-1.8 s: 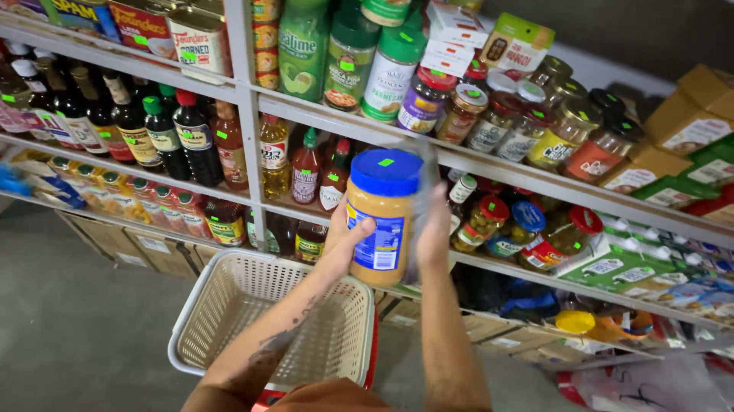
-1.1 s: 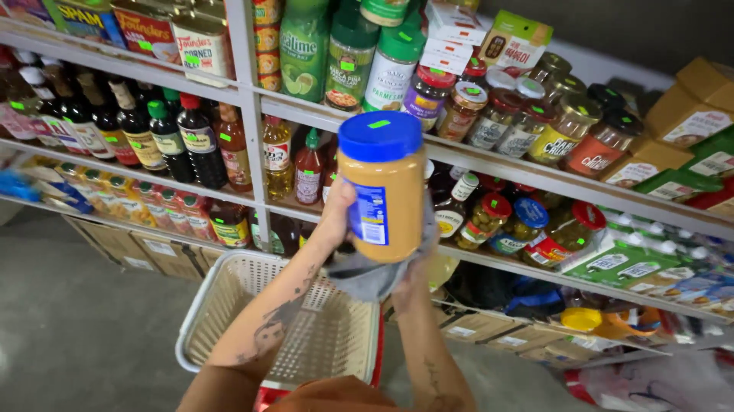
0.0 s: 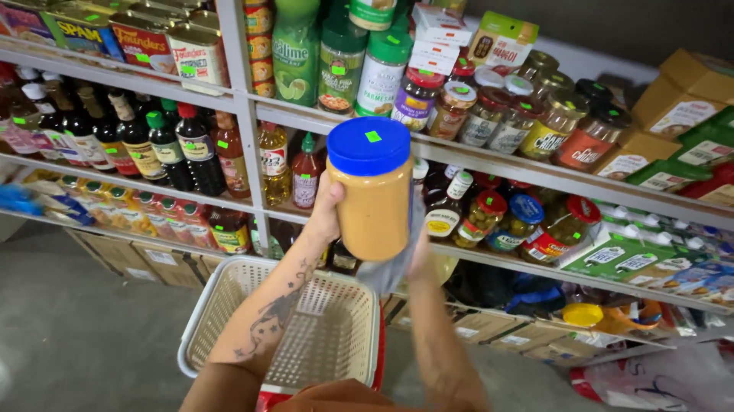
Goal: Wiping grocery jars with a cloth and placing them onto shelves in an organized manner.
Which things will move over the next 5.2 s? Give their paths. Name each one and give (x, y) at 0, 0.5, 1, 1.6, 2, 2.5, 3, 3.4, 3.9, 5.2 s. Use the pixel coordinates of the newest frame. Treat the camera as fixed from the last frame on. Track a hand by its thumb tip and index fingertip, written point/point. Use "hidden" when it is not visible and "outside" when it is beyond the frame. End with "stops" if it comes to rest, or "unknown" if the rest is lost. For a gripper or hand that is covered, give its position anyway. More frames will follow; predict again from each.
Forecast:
Skippy jar with dark blue lid: (370, 190) (363, 169) (368, 169) outside hidden outside outside outside outside outside
gray cloth: (396, 257) (412, 197) (428, 225) (445, 189) outside outside outside outside outside outside
left hand: (337, 187)/(359, 154) (357, 172)/(354, 151) (325, 164)/(363, 146) (439, 44)/outside outside outside outside outside outside outside
right hand: (417, 195)/(388, 177) (420, 214)/(440, 187) (434, 223)/(437, 192) (416, 147)/(482, 48) outside outside outside outside outside outside

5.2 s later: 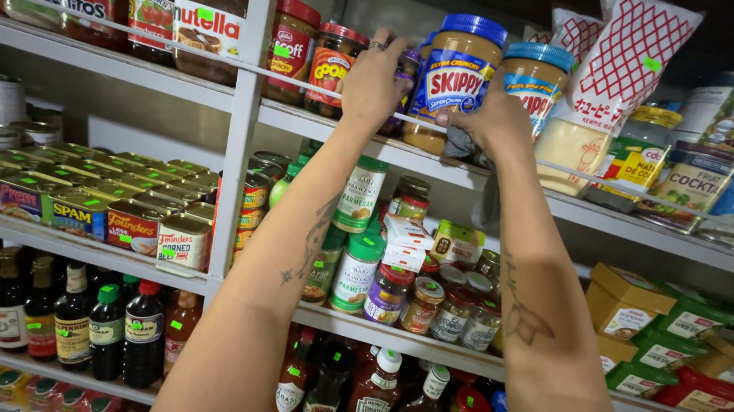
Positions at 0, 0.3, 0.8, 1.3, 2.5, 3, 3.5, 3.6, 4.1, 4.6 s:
gray cloth: (475, 169) (477, 168) (469, 167) (466, 161) (538, 160) (561, 177) outside outside outside outside
Skippy jar with teal lid: (531, 92) (531, 92) (531, 92) (531, 92) (528, 95) (565, 98) (484, 343) outside outside outside
left hand: (405, 85)/(408, 44) (406, 84)/(410, 45) (419, 88)/(418, 42) (447, 104)/(423, 78) (511, 120)/(494, 65) (543, 117)/(534, 65) (449, 400)/(420, 294) outside/(370, 379) outside outside
right hand: (438, 124)/(509, 67) (440, 127)/(504, 69) (436, 121)/(493, 85) (449, 109)/(481, 122) (521, 79)/(581, 28) (567, 102)/(722, 66) unknown

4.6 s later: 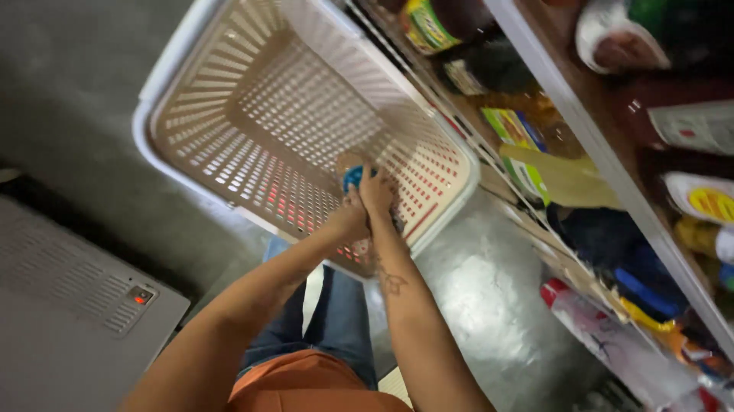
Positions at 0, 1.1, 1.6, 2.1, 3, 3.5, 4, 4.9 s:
gray cloth: (396, 220) (458, 271) outside hidden hidden hidden hidden hidden
Skippy jar with teal lid: (353, 174) (432, 224) stops
Skippy jar with teal lid: hidden hidden hidden hidden hidden hidden outside (383, 177)
left hand: (374, 233)/(349, 187) (446, 278)/(447, 254) outside unknown
right hand: (359, 183)/(372, 166) (481, 229)/(494, 227) outside unknown

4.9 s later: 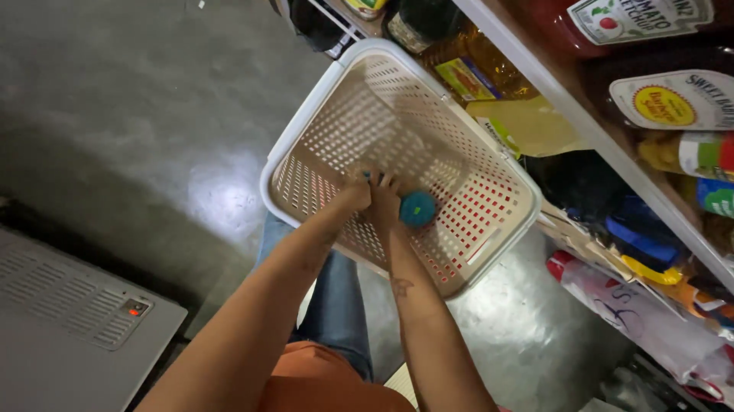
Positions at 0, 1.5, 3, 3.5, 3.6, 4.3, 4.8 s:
Skippy jar with teal lid: (368, 179) hidden hidden hidden hidden (394, 241) (394, 241)
Skippy jar with teal lid: hidden hidden hidden hidden hidden outside (466, 206)

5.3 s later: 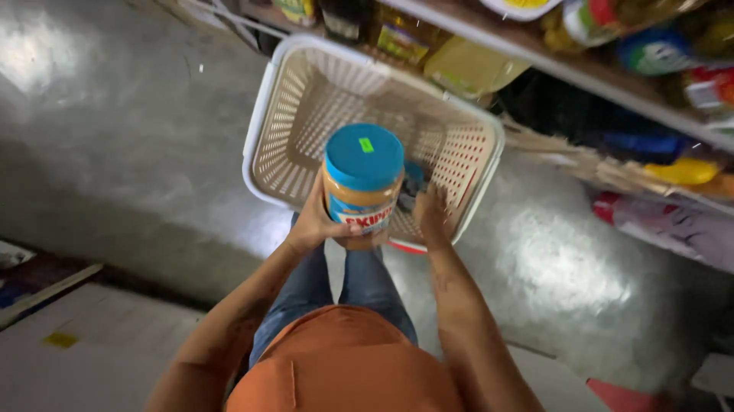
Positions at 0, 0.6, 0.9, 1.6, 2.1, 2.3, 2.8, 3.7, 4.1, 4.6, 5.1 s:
gray cloth: (411, 192) (495, 116) (543, 147) (402, 159) (479, 125) (516, 160) (498, 179) (515, 176) (468, 159) (597, 202) (406, 194)
Skippy jar with teal lid: (362, 183) (425, 177) (448, 134) (441, 56) (435, 93) (476, 108) (470, 56) (490, 84) (484, 54) (473, 150) (482, 47)
left hand: (361, 229)/(343, 158) (422, 225)/(425, 119) (422, 210)/(422, 84) (424, 112)/(417, 71) (431, 123)/(429, 29) (437, 136)/(446, 22) (448, 121)/(444, 2) (429, 99)/outside (470, 102)/(443, 9) (456, 190)/(463, 41) (416, 104)/(445, 8)
right hand: (422, 196)/(424, 191) (518, 191)/(523, 158) (483, 188)/(527, 158) (363, 169)/(405, 117) (476, 126)/(568, 32) (549, 85)/(506, 43) (573, 134)/(587, 55) (554, 114)/(522, 48) (494, 128)/(581, 72) (576, 159)/(545, 110) (379, 199)/(470, 139)

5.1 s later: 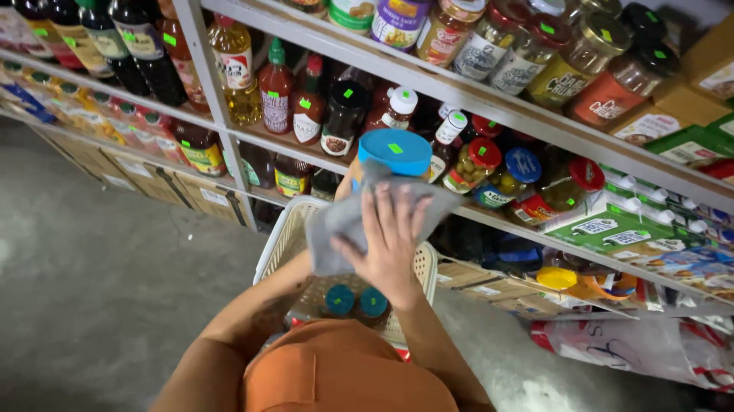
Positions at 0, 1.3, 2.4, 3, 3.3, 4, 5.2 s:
gray cloth: (361, 217) (426, 239) (442, 196) (440, 213) (465, 155) outside outside
Skippy jar with teal lid: (391, 169) (398, 174) (395, 184) (390, 163) (407, 181) hidden hidden
left hand: (364, 195)/(374, 159) (357, 184)/(374, 140) (386, 187)/(379, 148) (370, 167)/(378, 138) (399, 205)/(388, 138) unknown
right hand: (349, 242)/(388, 197) (442, 196)/(461, 172) (442, 198)/(422, 181) (443, 227)/(443, 198) (464, 166)/(454, 143) unknown

